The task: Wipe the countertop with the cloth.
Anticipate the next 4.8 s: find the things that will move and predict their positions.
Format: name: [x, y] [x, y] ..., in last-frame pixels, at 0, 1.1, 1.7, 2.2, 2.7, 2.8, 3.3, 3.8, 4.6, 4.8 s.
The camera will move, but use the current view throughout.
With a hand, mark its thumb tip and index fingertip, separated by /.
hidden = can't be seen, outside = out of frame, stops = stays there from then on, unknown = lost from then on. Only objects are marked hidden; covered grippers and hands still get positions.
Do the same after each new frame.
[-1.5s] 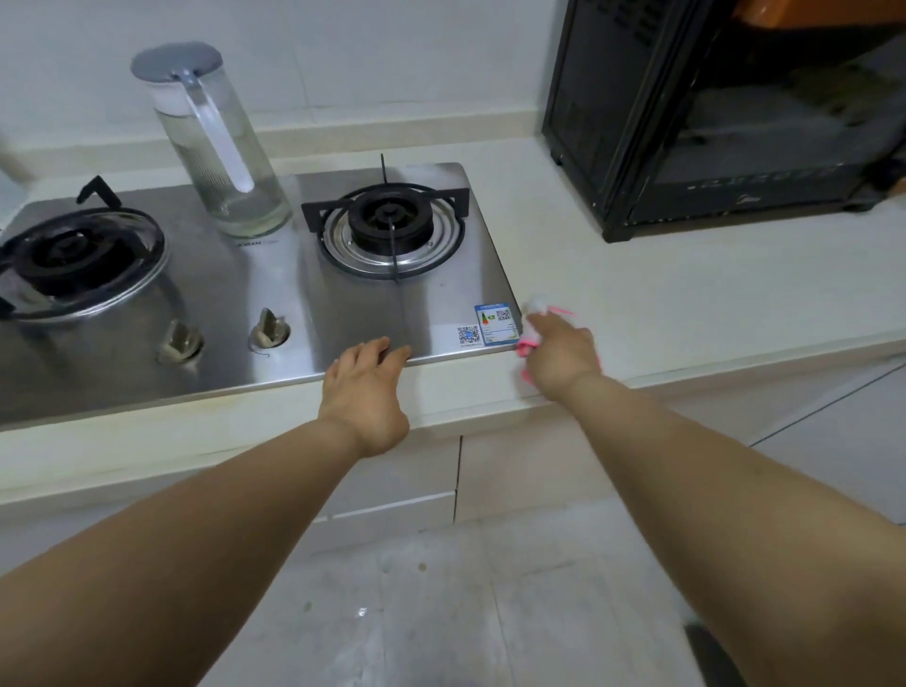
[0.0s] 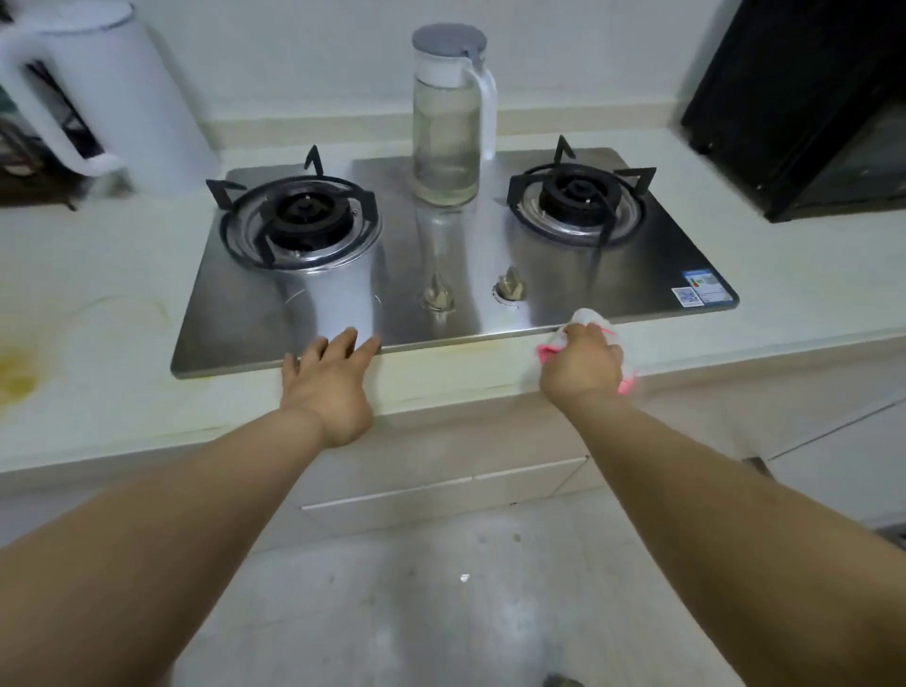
white cloth with pink trim: [585, 344] [585, 339] [544, 345] [498, 358] [391, 373] [480, 359] [308, 382] [331, 414] [384, 437] [265, 452]
left hand: [350, 400]/[373, 330] [350, 410]/[363, 333] [340, 406]/[366, 331] [284, 420]/[303, 338] [262, 419]/[278, 339] [243, 423]/[259, 342] [184, 428]/[213, 348] stops
right hand: [551, 349]/[565, 338] [582, 349]/[573, 340] [535, 353]/[530, 350] [482, 381]/[484, 356] [391, 399]/[391, 362] [469, 379]/[473, 359] [296, 408]/[300, 378] [334, 434]/[339, 390] [385, 430]/[392, 421] [278, 455]/[279, 439]

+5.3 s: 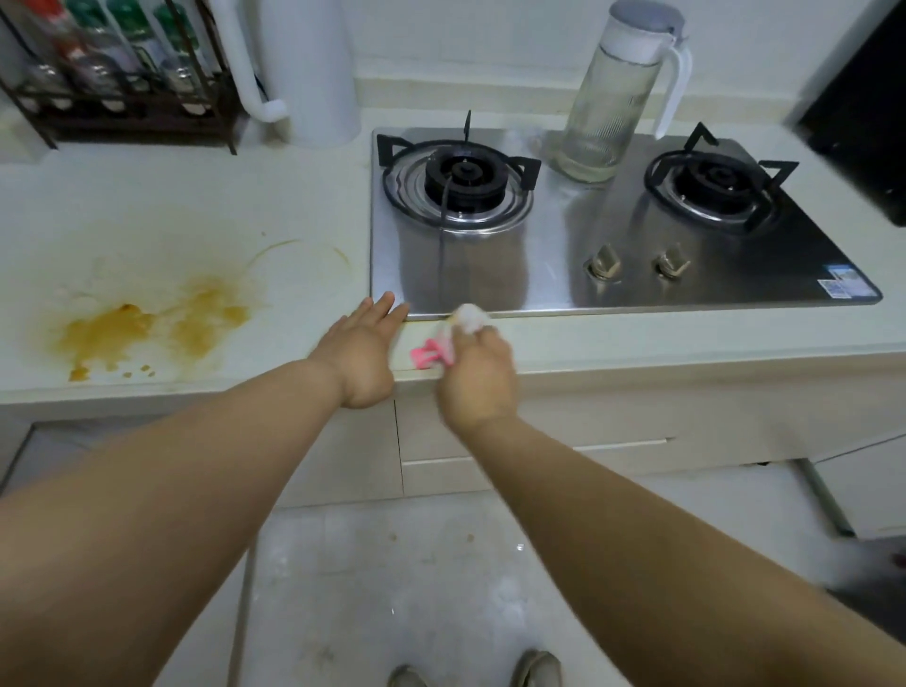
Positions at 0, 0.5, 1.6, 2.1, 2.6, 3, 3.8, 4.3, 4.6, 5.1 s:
white cloth with pink trim: [453, 340] [515, 320] [497, 342] [358, 364] [363, 379] [549, 344] [307, 336] [311, 282] [287, 298] [253, 286]
left hand: [377, 369]/[401, 299] [374, 361]/[399, 294] [334, 379]/[336, 318] [317, 384]/[338, 324] [330, 384]/[334, 322] [315, 385]/[335, 319] [184, 406]/[225, 372] [19, 404]/[18, 385] [4, 379]/[19, 369] outside/[17, 357]
right hand: [461, 359]/[456, 331] [517, 347]/[528, 323] [508, 352]/[485, 319] [382, 368]/[355, 341] [362, 390]/[352, 360] [547, 358]/[554, 334] [262, 339]/[283, 318] [269, 280]/[294, 245] [274, 306]/[264, 263] [238, 294]/[222, 254]

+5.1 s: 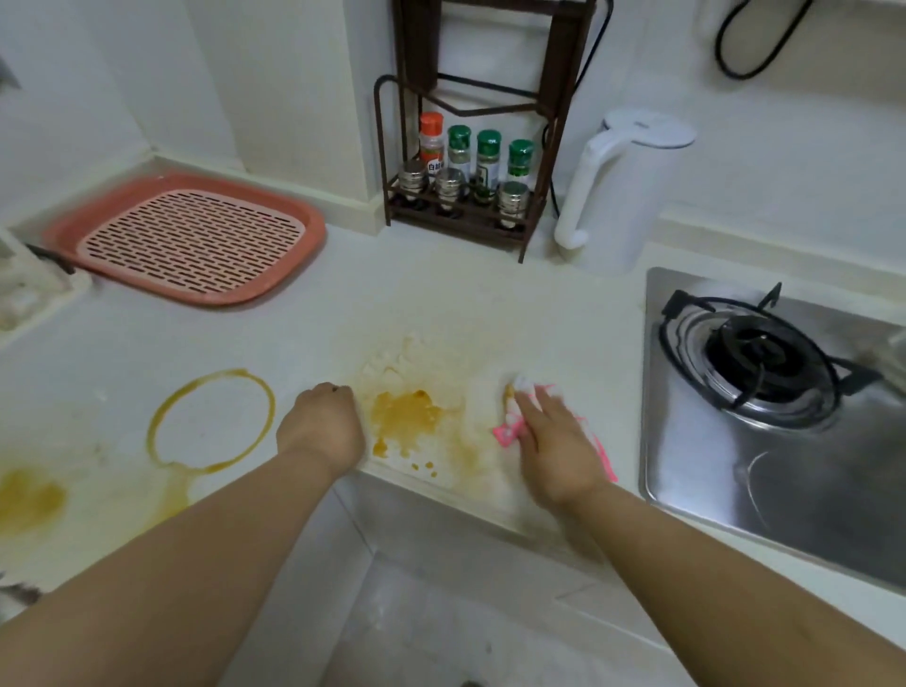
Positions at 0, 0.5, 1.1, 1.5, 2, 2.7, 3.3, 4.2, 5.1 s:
white cloth with pink trim: [535, 418] [486, 384] [502, 339] [456, 365] [484, 329] [502, 284] [468, 303] [436, 427] [477, 463]
left hand: [332, 424]/[340, 413] [361, 388]/[356, 351] [338, 373]/[351, 333] [338, 357]/[354, 323] [370, 311]/[379, 286] [345, 325]/[359, 292] [326, 363]/[343, 326] [318, 422]/[332, 371] [331, 462]/[335, 407]
right hand: [521, 421]/[516, 378] [466, 398]/[466, 362] [486, 345]/[489, 312] [436, 375]/[436, 345] [452, 339]/[457, 322] [495, 287]/[495, 266] [460, 307]/[453, 288] [421, 437]/[402, 449] [475, 441]/[465, 439]

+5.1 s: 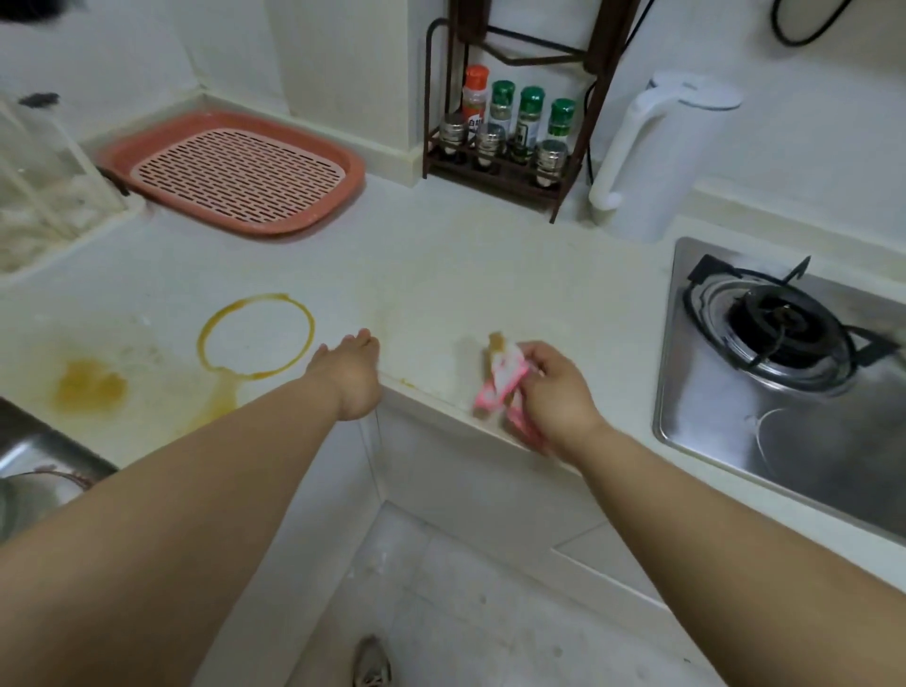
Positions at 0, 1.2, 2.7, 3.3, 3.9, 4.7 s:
white cloth with pink trim: [505, 385] [534, 363] [461, 392] [416, 331] [348, 314] [276, 381]
left hand: [365, 381]/[370, 335] [360, 379]/[371, 337] [351, 380]/[368, 334] [224, 386]/[235, 346] [140, 416]/[156, 414] [154, 424]/[167, 404]
right hand: [505, 367]/[497, 361] [524, 362]/[561, 333] [460, 422]/[456, 370] [400, 330]/[423, 299] [331, 311]/[356, 280] [282, 384]/[280, 363]

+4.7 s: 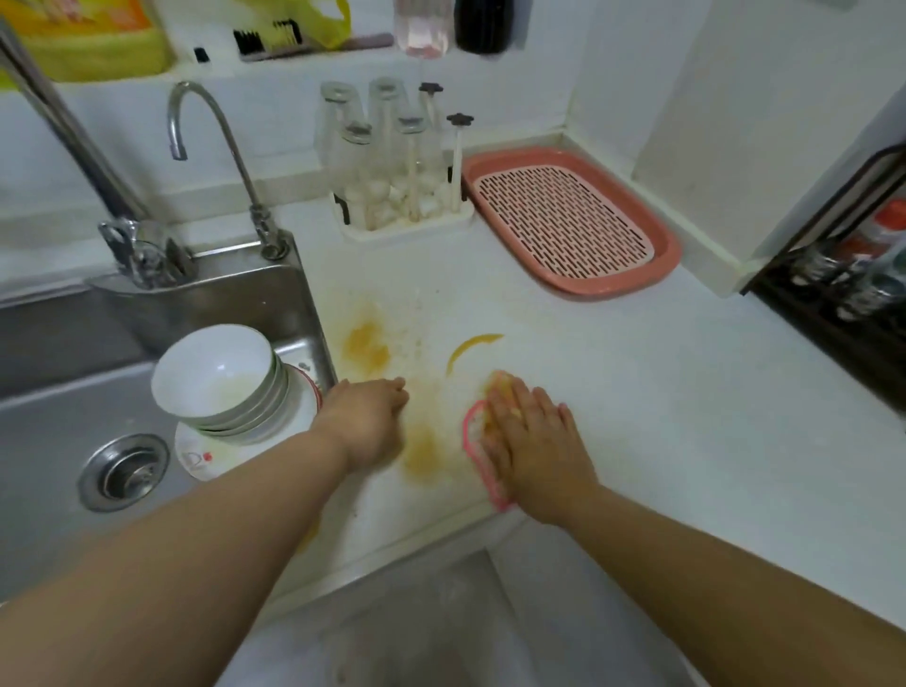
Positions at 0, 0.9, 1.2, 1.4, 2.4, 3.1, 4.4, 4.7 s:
white cloth with pink trim: [491, 429] [422, 442] [538, 395] [396, 475] [223, 540] outside outside outside
left hand: [393, 414]/[406, 397] [396, 410]/[413, 389] [382, 423]/[407, 385] [351, 432]/[365, 409] [24, 612]/[107, 546] outside outside outside
right hand: [497, 439]/[501, 411] [420, 463]/[424, 423] [534, 390]/[553, 355] [393, 481]/[395, 421] [208, 558]/[237, 487] outside outside outside

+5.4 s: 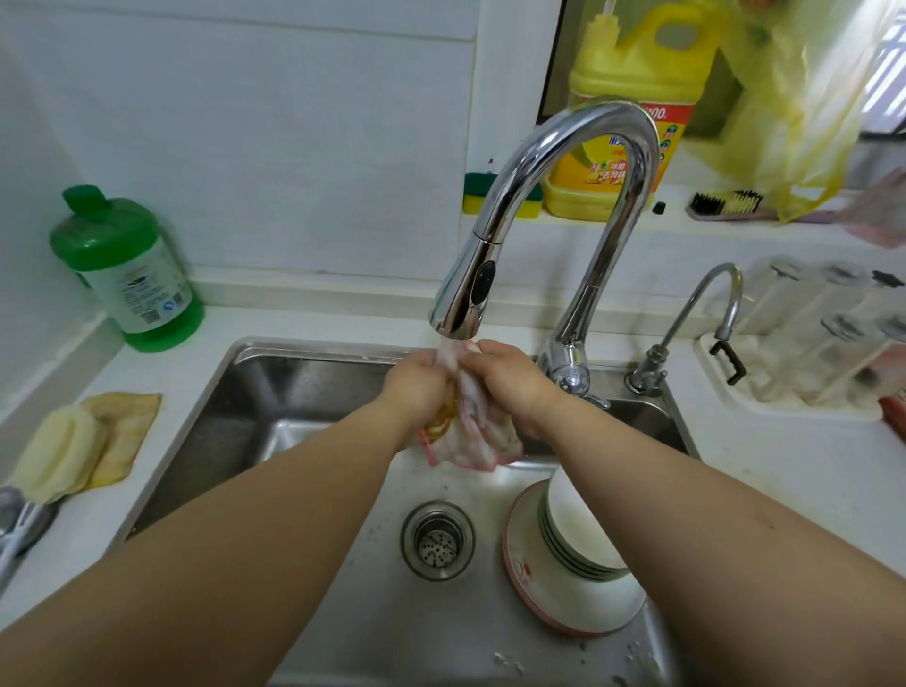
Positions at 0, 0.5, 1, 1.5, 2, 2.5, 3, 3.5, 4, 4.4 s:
white cloth with pink trim: [467, 414] [442, 419] [430, 431] [422, 401] [436, 405] [412, 399] [417, 395] [427, 381] [416, 398] [430, 390]
left hand: [452, 363]/[462, 369] [392, 342]/[398, 346] [433, 362]/[440, 368] [423, 355]/[438, 380] [422, 390]/[436, 392] [381, 346]/[383, 349] [406, 368]/[430, 387] [415, 362]/[432, 375] [413, 362]/[425, 380] [441, 344]/[443, 360]
right hand: [456, 356]/[450, 366] [470, 399]/[488, 419] [432, 385]/[431, 363] [390, 356]/[413, 385] [440, 357]/[431, 373] [411, 373]/[404, 401] [400, 355]/[409, 359] [403, 340]/[412, 371] [417, 358]/[409, 370] [438, 379]/[424, 372]

